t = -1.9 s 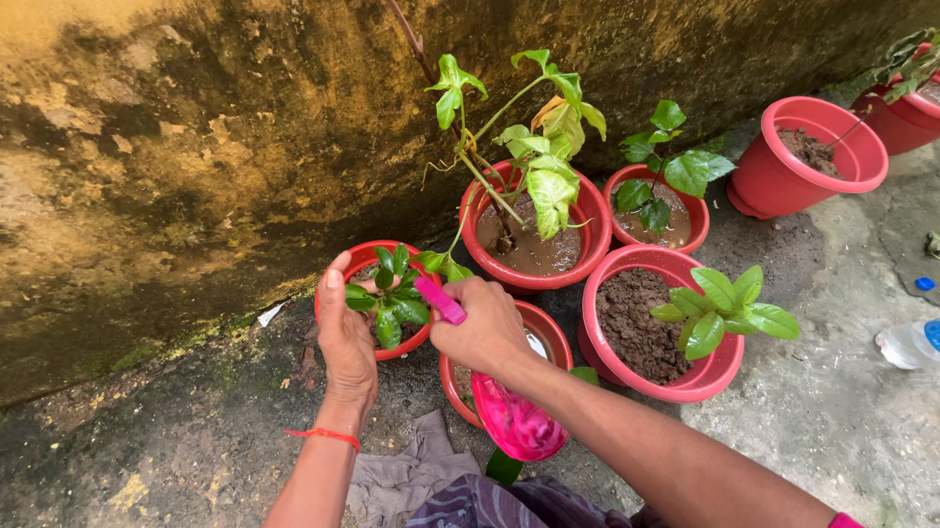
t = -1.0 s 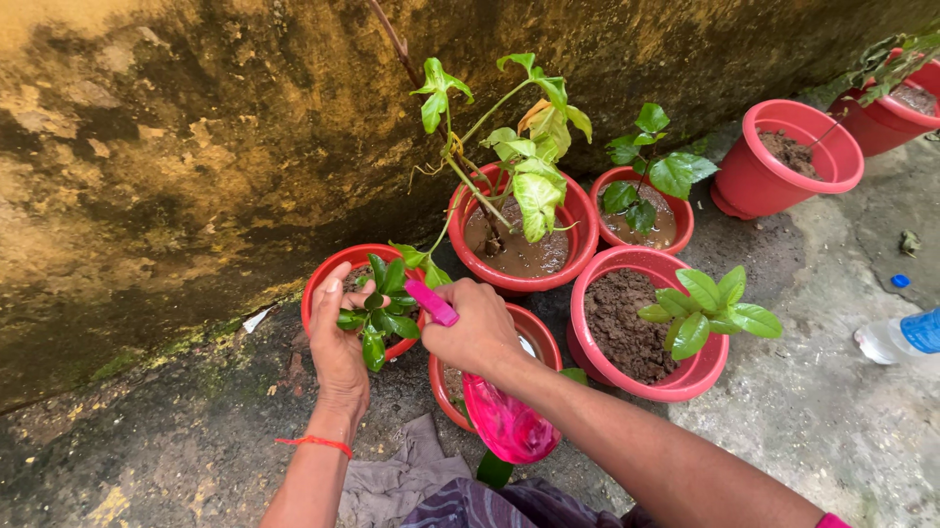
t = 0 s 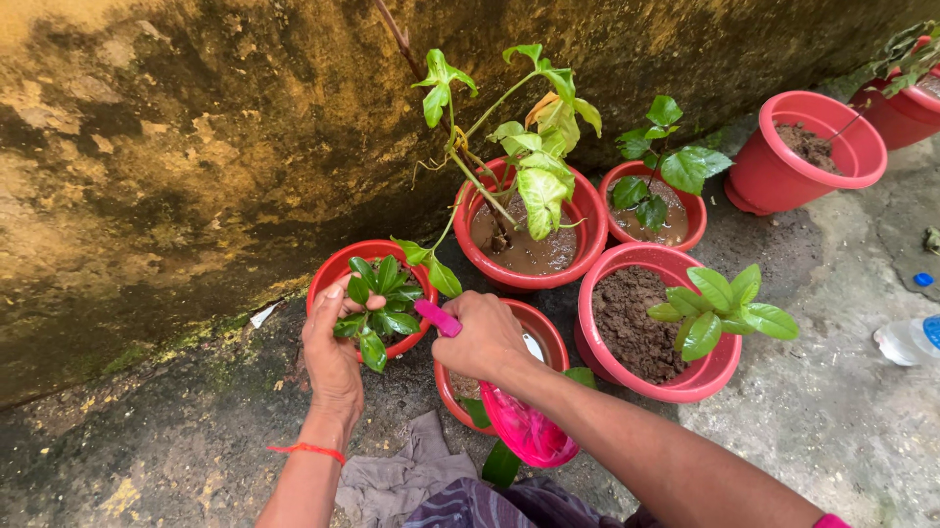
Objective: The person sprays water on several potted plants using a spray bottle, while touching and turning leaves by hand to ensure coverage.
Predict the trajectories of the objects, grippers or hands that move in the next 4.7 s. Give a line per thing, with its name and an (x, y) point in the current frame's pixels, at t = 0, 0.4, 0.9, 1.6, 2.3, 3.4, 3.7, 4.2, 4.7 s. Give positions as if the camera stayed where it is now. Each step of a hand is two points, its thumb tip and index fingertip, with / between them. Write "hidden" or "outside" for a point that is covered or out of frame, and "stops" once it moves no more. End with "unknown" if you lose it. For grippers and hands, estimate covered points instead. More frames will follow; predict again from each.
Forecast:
pink spray bottle: (519, 417) (517, 418) (502, 420) (499, 422) (497, 427) (489, 425) (490, 428) (530, 428) (582, 411)
left hand: (332, 291)/(354, 275) (307, 292)/(319, 269) (306, 323)/(295, 311) (337, 313)/(338, 302) (325, 306)/(329, 302) (335, 312)/(349, 309) (332, 313)/(348, 313) (324, 302)/(334, 294) (402, 322)/(413, 324)
right hand: (453, 340)/(446, 333) (450, 340)/(444, 337) (434, 348)/(425, 332) (432, 347)/(424, 337) (428, 354)/(421, 347) (419, 351)/(407, 338) (420, 357)/(412, 343) (463, 342)/(451, 335) (517, 318)/(513, 317)

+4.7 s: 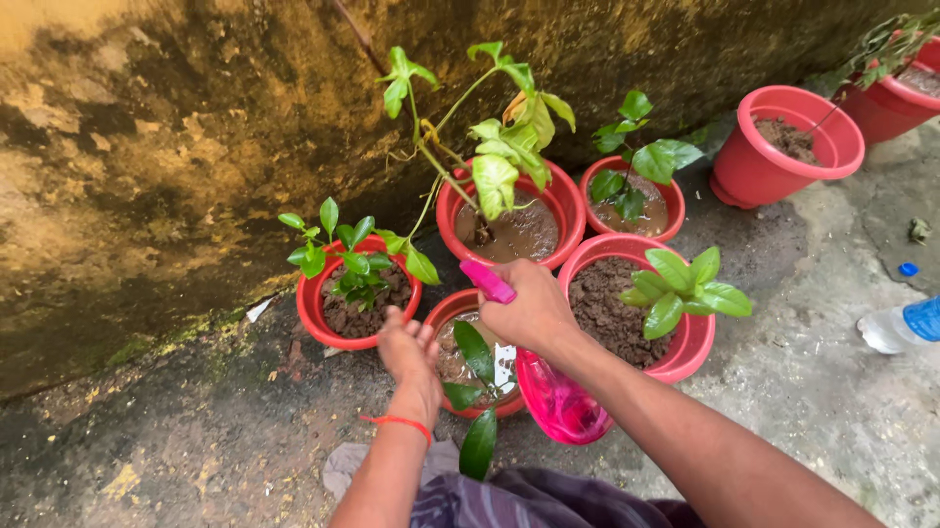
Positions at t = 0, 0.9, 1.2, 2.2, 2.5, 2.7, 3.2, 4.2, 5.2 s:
pink spray bottle: (552, 387) (537, 383) (538, 382) (552, 399) (535, 393) (537, 391) (517, 391) (531, 375) (565, 371)
left hand: (391, 309)/(403, 312) (417, 284)/(393, 256) (412, 279)/(397, 246) (409, 268)/(416, 261) (400, 273)/(410, 264) (396, 272)/(406, 262) (385, 269)/(409, 270) (473, 221)/(446, 204) (488, 229)/(471, 216)
right hand: (491, 300)/(488, 299) (475, 297)/(474, 301) (472, 298)/(471, 300) (480, 314)/(474, 310) (470, 298)/(469, 304) (472, 288)/(473, 291) (451, 295)/(449, 289) (486, 265)/(494, 272) (522, 270)/(526, 272)

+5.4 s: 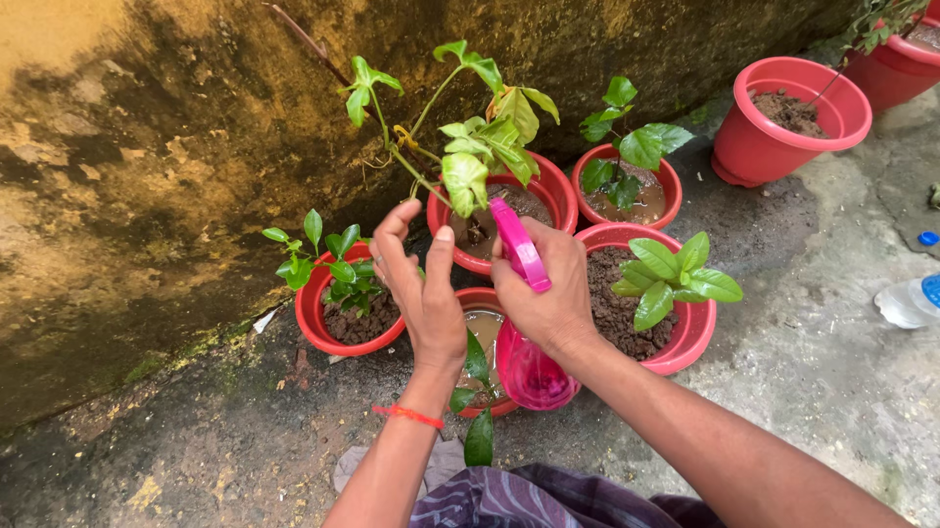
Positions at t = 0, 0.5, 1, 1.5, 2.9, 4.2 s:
pink spray bottle: (530, 364) (536, 359) (537, 375) (544, 376) (514, 410) (523, 414)
left hand: (444, 233)/(418, 209) (445, 122)/(454, 153) (426, 180)/(444, 199) (384, 191)/(405, 195) (373, 235)/(392, 248) (386, 275)/(393, 274)
right hand: (501, 259)/(503, 261) (510, 255)/(511, 251) (493, 266)/(495, 272) (505, 267)/(507, 271) (451, 329)/(447, 326) (445, 343)/(440, 334)

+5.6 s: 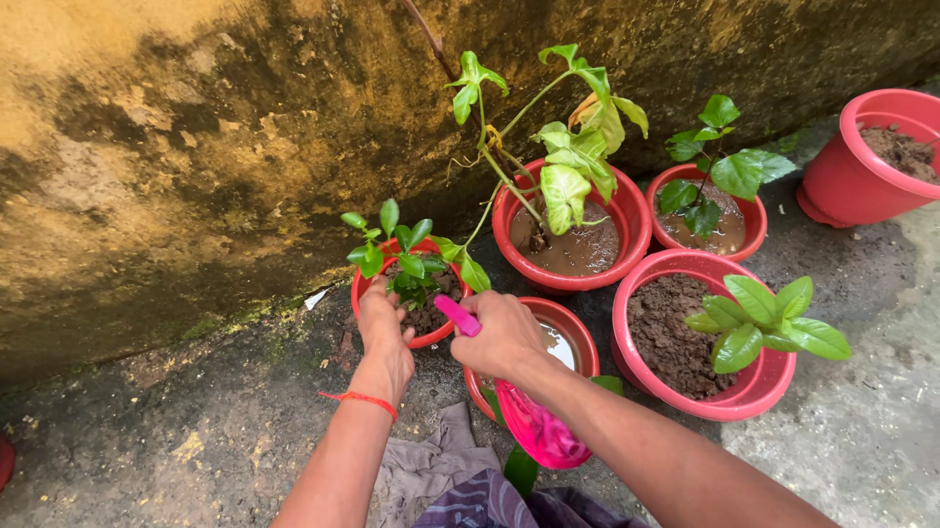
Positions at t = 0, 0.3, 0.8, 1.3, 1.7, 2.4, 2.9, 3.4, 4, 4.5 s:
pink spray bottle: (533, 418) (530, 421) (518, 421) (523, 421) (548, 411) (530, 395) (512, 402) (508, 405) (498, 406) (498, 403)
left hand: (380, 276)/(385, 279) (365, 283)/(380, 292) (372, 288)/(388, 296) (375, 287)/(389, 294) (377, 287)/(395, 296) (365, 292)/(383, 292) (370, 295)/(398, 296) (368, 290)/(398, 291) (362, 289)/(390, 290) (363, 286)/(383, 292)
right hand: (471, 339)/(464, 331) (467, 345)/(458, 339) (448, 348)/(448, 320) (458, 343)/(459, 315) (477, 316)/(483, 305) (463, 317)/(462, 311) (450, 324)/(451, 307) (444, 327)/(447, 315) (428, 329)/(436, 322) (440, 323)/(444, 297)

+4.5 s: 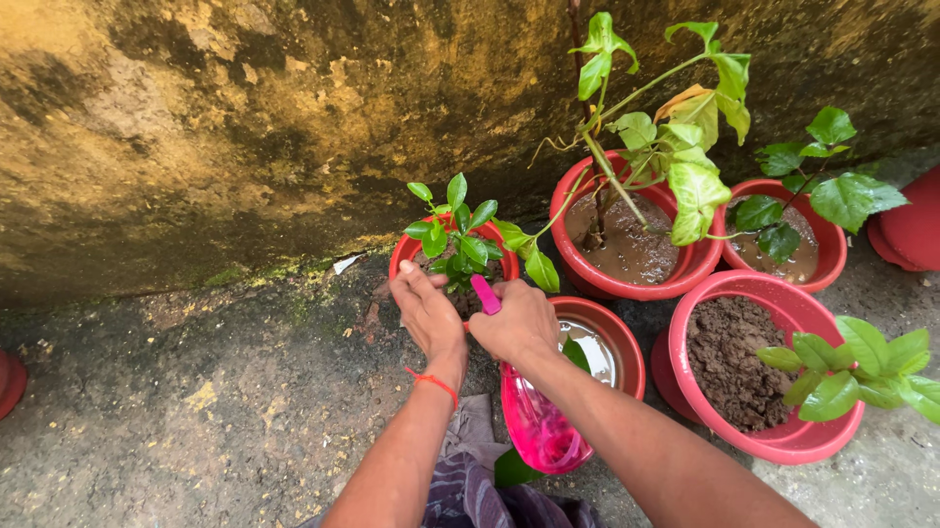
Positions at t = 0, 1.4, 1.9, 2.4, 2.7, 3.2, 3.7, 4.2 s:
pink spray bottle: (536, 414) (553, 411) (548, 413) (558, 406) (553, 409) (568, 408) (550, 394) (550, 399)
left hand: (408, 267)/(424, 275) (411, 266)/(420, 275) (409, 249)/(435, 249) (420, 260)/(438, 263) (429, 261)/(447, 259) (432, 261)/(443, 261) (442, 258)/(437, 258) (469, 249)/(457, 251)
right hand: (486, 320)/(491, 291) (502, 310)/(508, 284) (497, 307)/(506, 285) (500, 306)/(496, 285) (493, 311)/(490, 289) (514, 296)/(518, 285) (509, 284)/(507, 275) (501, 294)/(497, 281)

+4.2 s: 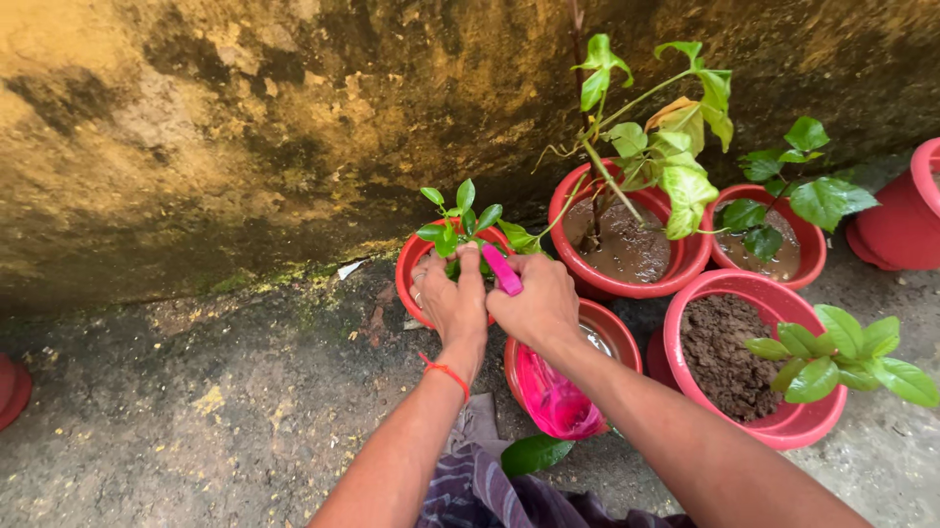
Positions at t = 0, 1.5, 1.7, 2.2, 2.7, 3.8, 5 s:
pink spray bottle: (551, 390) (584, 407) (573, 404) (567, 407) (565, 408) (539, 397) (532, 388)
left hand: (473, 249)/(460, 252) (445, 270)/(439, 259) (456, 268)/(456, 268) (439, 267)/(445, 265) (435, 268)/(432, 266) (414, 242)/(394, 239) (390, 181)/(457, 209)
right hand: (503, 291)/(499, 280) (524, 316)/(514, 297) (510, 314)/(502, 292) (505, 317)/(497, 297) (511, 309)/(503, 298) (490, 294)/(486, 294) (493, 276)/(496, 280)

